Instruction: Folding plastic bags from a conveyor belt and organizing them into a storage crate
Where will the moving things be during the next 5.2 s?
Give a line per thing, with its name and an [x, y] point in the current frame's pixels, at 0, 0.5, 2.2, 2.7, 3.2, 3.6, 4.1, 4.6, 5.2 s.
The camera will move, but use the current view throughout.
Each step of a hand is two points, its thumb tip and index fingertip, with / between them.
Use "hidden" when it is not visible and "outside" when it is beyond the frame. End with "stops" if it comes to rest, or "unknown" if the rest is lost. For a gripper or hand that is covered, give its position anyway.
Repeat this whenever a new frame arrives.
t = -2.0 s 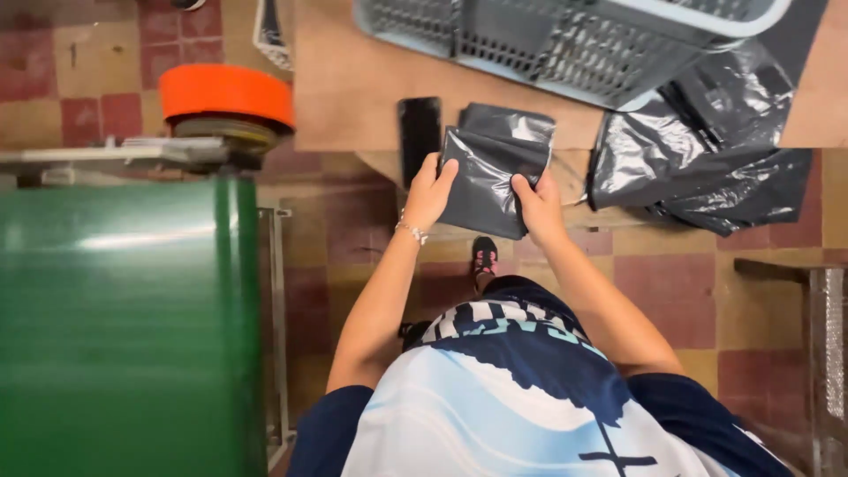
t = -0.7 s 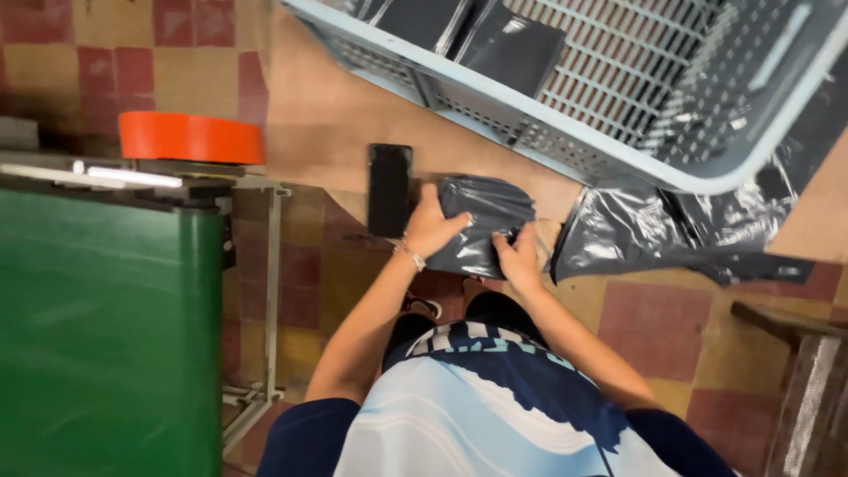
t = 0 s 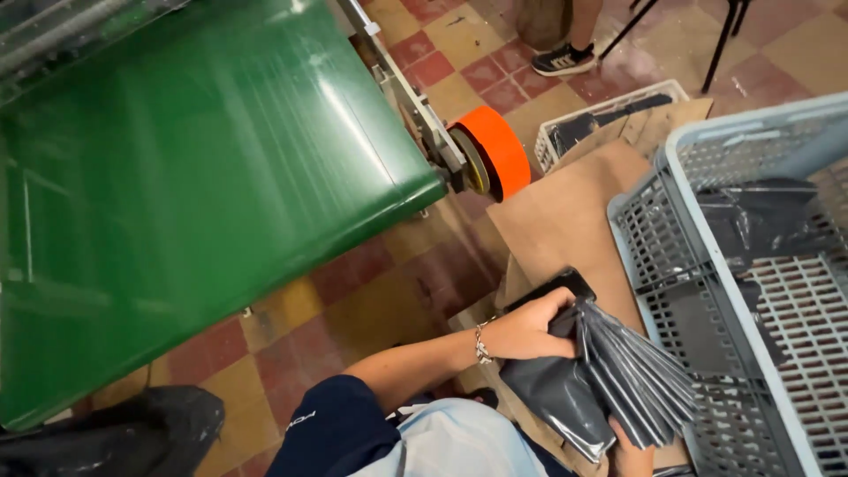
stack of folded black plastic bags: [603, 382] [693, 450] hidden hidden hidden hidden hidden hidden hidden
wrinkled black plastic bag: hidden hidden [277, 187] [298, 174] [279, 172] [280, 177] [271, 178] [273, 182] [278, 177]
left hand: [580, 350]/[580, 318] [598, 413]/[620, 352] [342, 320]/[339, 314] [216, 150]/[229, 164] [266, 222]/[268, 228] [284, 246]/[282, 252] [287, 182]/[278, 158] [269, 159]/[271, 145] [283, 167]/[277, 140]
right hand: [605, 415]/[630, 418] [735, 476]/[748, 474] unknown

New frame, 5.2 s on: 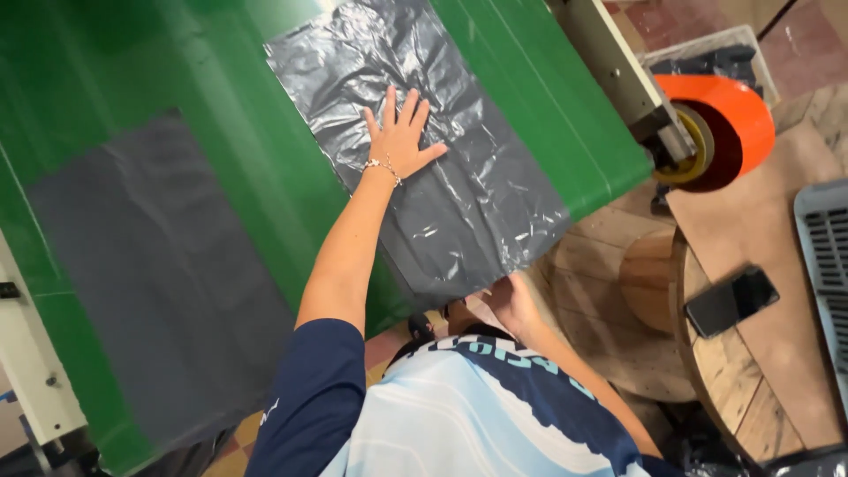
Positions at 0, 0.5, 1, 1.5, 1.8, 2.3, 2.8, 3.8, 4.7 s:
wrinkled black plastic bag: [421, 152] [419, 147] [392, 86] [389, 88] [382, 83] [379, 60] [374, 61] [401, 100] [398, 111]
left hand: [446, 145]/[426, 102] [456, 155]/[444, 103] [318, 120]/[380, 133] [317, 98]/[306, 96] [309, 83]/[281, 66] [407, 78]/[387, 50] [393, 85]/[384, 62] [333, 148]/[335, 126] [399, 128]/[375, 92]
right hand: [501, 266]/[484, 256] [530, 264]/[497, 256] [433, 112]/[437, 122] [440, 33]/outside [422, 42]/[444, 2] [415, 1]/[433, 14] outside [471, 80]/[460, 67] [393, 121]/[395, 78]

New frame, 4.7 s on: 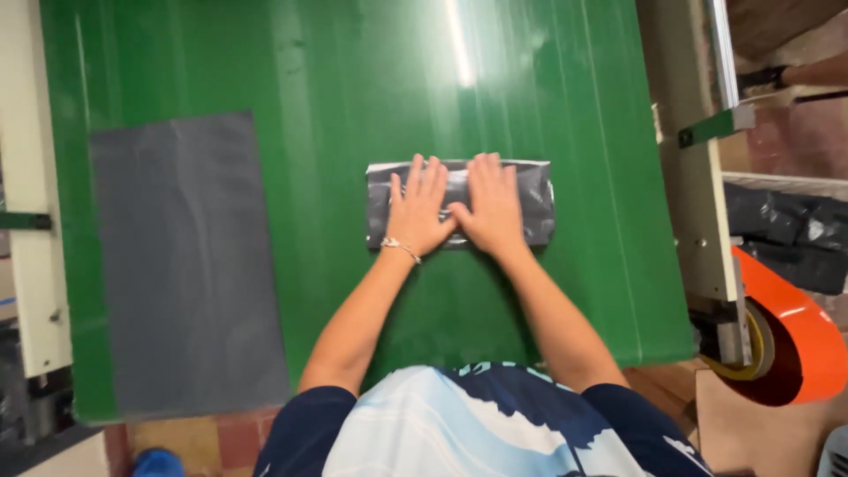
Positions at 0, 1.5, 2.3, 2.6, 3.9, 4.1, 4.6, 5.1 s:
wrinkled black plastic bag: [460, 199] [492, 223] stops
black plastic bag: [188, 265] [188, 265] [172, 269] [196, 209] [204, 234] [187, 241] [195, 255] [267, 252]
left hand: [455, 214]/[444, 170] [431, 268]/[407, 239] [115, 423]/[116, 422] [12, 229]/[48, 220] [75, 226]/[90, 215] [116, 297]/[86, 276] [155, 326]/[142, 330] [204, 248]/[214, 251]
right hand: [452, 204]/[470, 163] [475, 298]/[480, 289] [280, 370]/[256, 370] [245, 190]/[249, 194] [250, 257]/[223, 255] [249, 259]/[227, 259] [182, 328]/[147, 310] [278, 277]/[276, 273]

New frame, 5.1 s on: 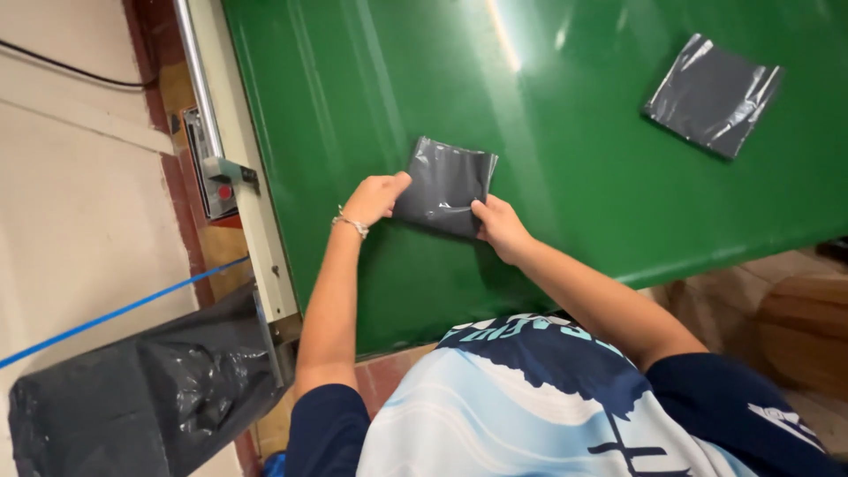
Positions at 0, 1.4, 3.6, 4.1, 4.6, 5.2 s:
black plastic bag: [445, 188] [685, 107] outside outside hidden hidden
black plastic bag: hidden hidden hidden [782, 103] [782, 103] [727, 115]
left hand: [408, 178]/[403, 189] [684, 77]/[654, 66] unknown
right hand: [471, 203]/[465, 202] [741, 105]/[776, 70] outside outside unknown

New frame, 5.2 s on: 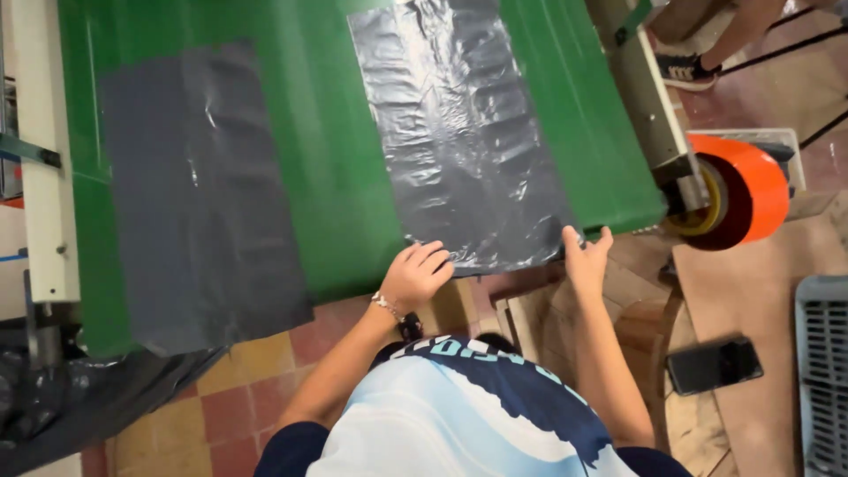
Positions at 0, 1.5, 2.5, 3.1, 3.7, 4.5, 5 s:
black plastic bag: [461, 135] [441, 121] [438, 149] [440, 155] [469, 176] [488, 178] [488, 178]
left hand: [449, 268]/[451, 267] [420, 78]/[424, 93] [431, 156]/[417, 123] [388, 187]/[383, 193] [430, 155]/[426, 166] [213, 287]/[198, 290] [153, 334]/[158, 347]
right hand: [567, 228]/[605, 230] [480, 64]/[485, 53] [450, 179]/[452, 133] [437, 198]/[436, 160] [491, 208]/[485, 203] [376, 263]/[357, 253] [259, 297]/[242, 287]

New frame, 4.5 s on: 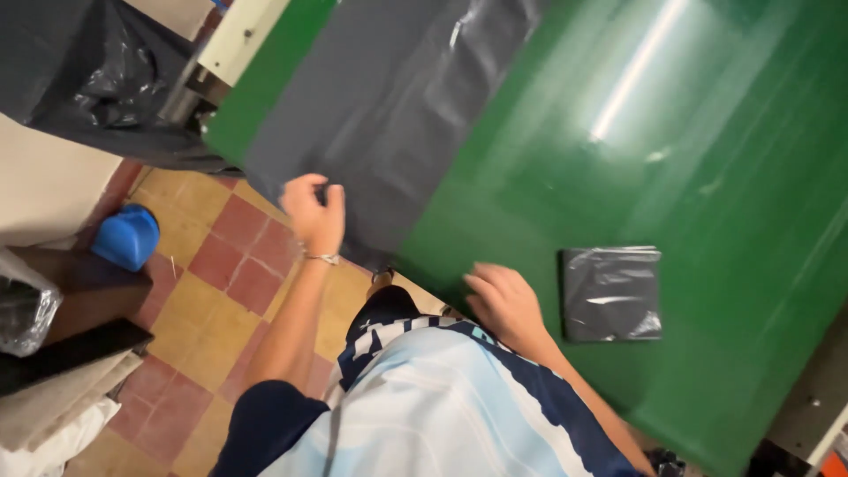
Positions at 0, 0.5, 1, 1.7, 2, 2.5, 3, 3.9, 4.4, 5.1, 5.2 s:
black plastic bag: [391, 106] [386, 82] [450, 51] [451, 49] [419, 61] [411, 71] [401, 101] [428, 144] [588, 283] [592, 297] [592, 298]
left hand: [336, 186]/[324, 181] [261, 171]/[256, 182] outside outside outside [341, 66]/[339, 24] [341, 138]/[353, 126] [409, 108]/[403, 97] [586, 247]/[576, 231] [616, 278]/[606, 248] [615, 279]/[607, 254]
right hand: [471, 295]/[466, 277] [362, 232]/[356, 210] [524, 37]/[523, 41] [514, 12]/[534, 3] [474, 39]/[472, 28] [447, 125]/[438, 116] [351, 145]/[346, 114] [422, 166]/[428, 161] [589, 317]/[650, 336] [606, 336]/[664, 342] [605, 336]/[664, 346]

